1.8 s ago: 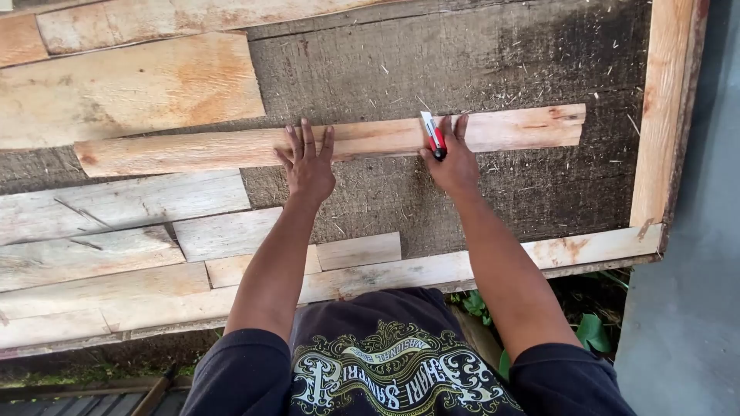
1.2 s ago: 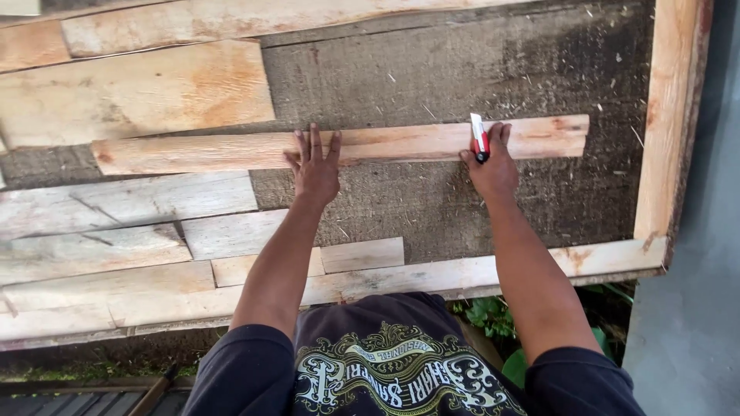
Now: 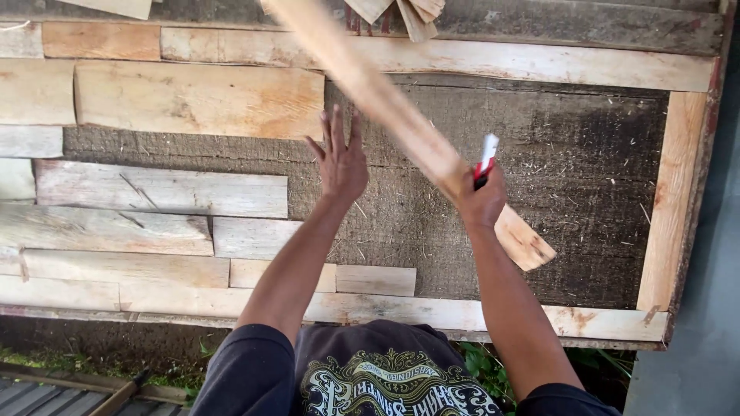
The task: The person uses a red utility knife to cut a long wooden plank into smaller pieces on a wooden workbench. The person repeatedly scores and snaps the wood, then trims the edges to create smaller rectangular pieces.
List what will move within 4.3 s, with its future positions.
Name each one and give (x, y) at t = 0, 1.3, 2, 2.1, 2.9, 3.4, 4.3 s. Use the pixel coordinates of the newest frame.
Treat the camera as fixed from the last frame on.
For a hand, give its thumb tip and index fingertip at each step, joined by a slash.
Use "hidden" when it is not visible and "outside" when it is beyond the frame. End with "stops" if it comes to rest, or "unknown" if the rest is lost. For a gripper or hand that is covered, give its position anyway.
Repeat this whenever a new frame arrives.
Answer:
red utility knife: (483, 168) (475, 156) (453, 225) (451, 221) (452, 249) (451, 267) (471, 162)
long thin wooden plank: (387, 110) (461, 115) (450, 138) (451, 135) (443, 153) (446, 169) (459, 114)
left hand: (360, 149)/(357, 111) (447, 189)/(431, 146) (434, 201)/(442, 159) (434, 200)/(444, 158) (438, 191)/(453, 150) (431, 213)/(452, 156) (436, 209)/(456, 150)
right hand: (466, 171)/(481, 170) (461, 140)/(468, 140) (438, 222)/(446, 221) (436, 223)/(446, 219) (433, 252)/(459, 252) (434, 274)/(448, 268) (464, 169)/(476, 155)

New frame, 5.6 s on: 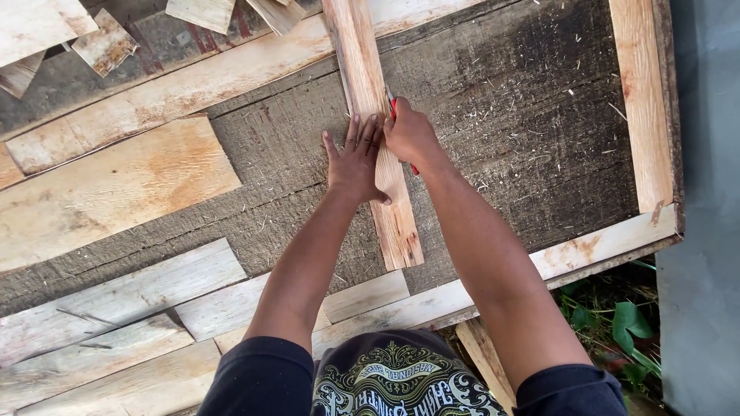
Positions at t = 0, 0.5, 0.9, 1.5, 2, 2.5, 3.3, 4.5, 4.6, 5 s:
red utility knife: (394, 111) (396, 124) (397, 130) (398, 145) (400, 157) (403, 168) (404, 175) (409, 197) (410, 200) (412, 215)
long thin wooden plank: (367, 98) (369, 102) (369, 105) (370, 112) (372, 115) (372, 119) (372, 119) (373, 120) (373, 120) (373, 127)
right hand: (387, 122)/(393, 113) (390, 135)/(396, 131) (390, 145)/(397, 139) (393, 160)/(401, 153) (392, 182)/(399, 173) (393, 192)/(399, 179) (398, 193)/(403, 183) (403, 217)/(410, 204) (406, 218)/(412, 207) (407, 233)/(413, 220)

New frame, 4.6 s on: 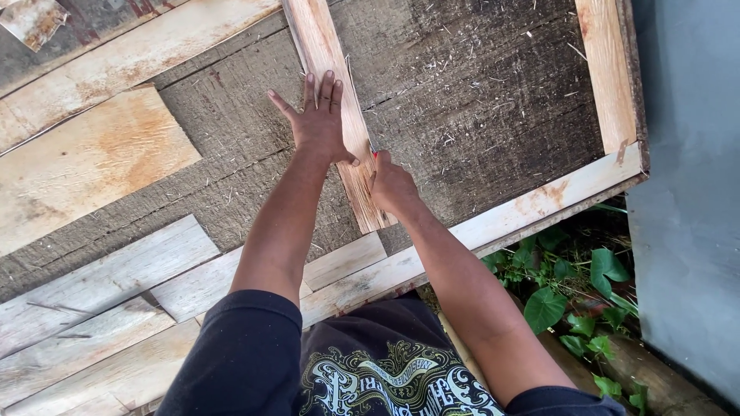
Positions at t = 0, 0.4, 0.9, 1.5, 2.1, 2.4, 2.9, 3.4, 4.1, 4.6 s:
red utility knife: (376, 156) (381, 173) (386, 186) (388, 199) (391, 208) (394, 214) (398, 229) (401, 241) (382, 169) (379, 168)
long thin wooden plank: (330, 75) (330, 83) (334, 87) (338, 97) (340, 116) (340, 114) (346, 123) (343, 118) (340, 105) (337, 101)
left hand: (358, 167)/(338, 82) (357, 166)/(338, 83) (357, 166)/(338, 82) (363, 166)/(348, 101) (373, 195)/(360, 137) (373, 195)/(360, 138) (376, 197)/(361, 136) (378, 196)/(361, 136) (371, 194)/(354, 136) (370, 195)/(355, 136)
right hand: (373, 174)/(379, 164) (376, 191)/(383, 178) (383, 207)/(387, 196) (387, 216)/(392, 202) (388, 226)/(394, 217) (390, 233)/(395, 221) (396, 244)/(400, 234) (401, 258)/(405, 248) (377, 186)/(383, 182) (369, 190)/(380, 181)

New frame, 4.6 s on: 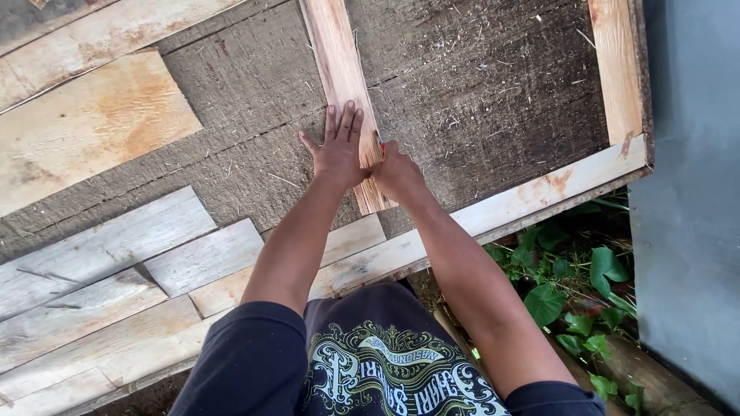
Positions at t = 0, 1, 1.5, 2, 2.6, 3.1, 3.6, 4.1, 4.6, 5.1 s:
red utility knife: (382, 146) (399, 218) (397, 193) (390, 178) (388, 181) (390, 187) (389, 189) (387, 183) stops
long thin wooden plank: (342, 76) (345, 86) (343, 82) (343, 81) (342, 75) (340, 74) (339, 74) (338, 62) (334, 49) (334, 57)
right hand: (371, 168)/(382, 160) (397, 235)/(402, 225) (392, 210)/(398, 204) (386, 194)/(391, 187) (386, 198)/(392, 191) (387, 201)/(392, 195) (387, 203)/(393, 196) (384, 197)/(390, 193) stops

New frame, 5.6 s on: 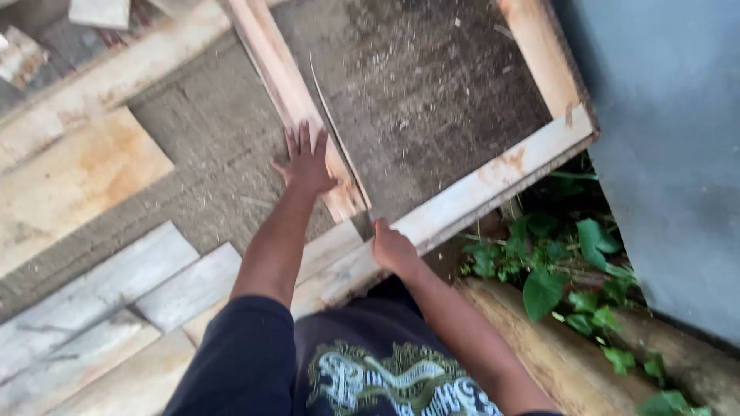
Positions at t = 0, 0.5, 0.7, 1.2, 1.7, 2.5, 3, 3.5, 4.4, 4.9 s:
red utility knife: (375, 224) (375, 182) (367, 179) (360, 113) outside (331, 143) (327, 157) (298, 141) (322, 185) (323, 164)
long thin wooden plank: (286, 87) (274, 66) (261, 45) (240, 4) outside (253, 41) (250, 71) (209, 108) (208, 209) (221, 191)
thin wood sliver: (335, 133) (335, 133) (334, 130) (354, 51) outside outside outside outside hidden hidden
left hand: (336, 180)/(322, 129) (339, 192)/(327, 158) (326, 184)/(313, 162) (309, 157)/(290, 149) (295, 135)/(290, 132) (302, 166)/(279, 163) (291, 195)/(295, 194) (268, 200)/(269, 193) (249, 231)/(259, 223) (236, 250)/(239, 243)
right hand: (375, 238)/(379, 231) (363, 195)/(376, 191) (363, 191)/(371, 184) (350, 118)/(355, 111) outside (311, 162)/(306, 138) (306, 173)/(308, 147) (286, 165)/(285, 143) (319, 197)/(295, 159) (338, 171)/(299, 131)

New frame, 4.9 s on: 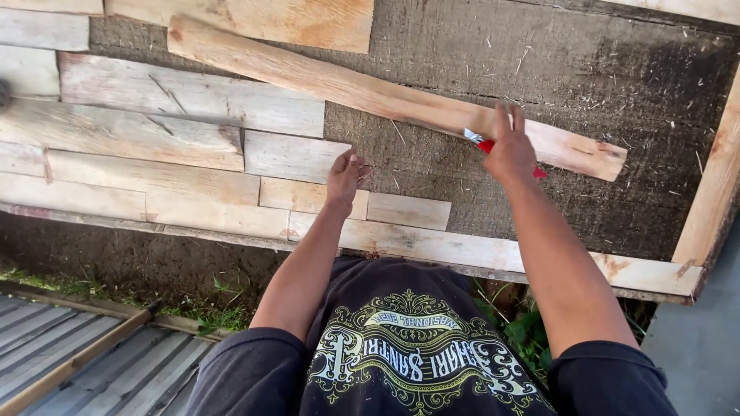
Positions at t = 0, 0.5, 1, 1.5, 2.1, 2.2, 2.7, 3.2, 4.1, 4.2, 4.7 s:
red utility knife: (491, 148) (417, 126) (417, 117) (426, 115) (423, 191) (424, 204) (420, 222) (422, 224) (427, 222) (427, 222) (442, 228)
long thin wooden plank: (395, 103) (383, 96) (382, 91) (371, 81) (378, 173) (388, 188) (396, 207) (396, 207) (408, 206) (408, 207) (418, 211)
left hand: (351, 155)/(352, 151) (382, 219)/(397, 194) (372, 219)/(387, 189) (373, 200)/(375, 168) (332, 204)/(322, 188) (333, 206)/(318, 185) (327, 222)/(330, 190) (326, 216)/(332, 189) (331, 215)/(338, 189) (332, 215)/(339, 190) (344, 217)/(354, 193)
right hand: (498, 163)/(498, 108) (411, 134)/(413, 87) (413, 126)/(413, 88) (419, 118)/(419, 83) (417, 194)/(409, 164) (419, 207)/(411, 179) (418, 227)/(412, 200) (421, 229)/(416, 201) (427, 230)/(421, 200) (427, 231)/(422, 201) (440, 237)/(438, 207)

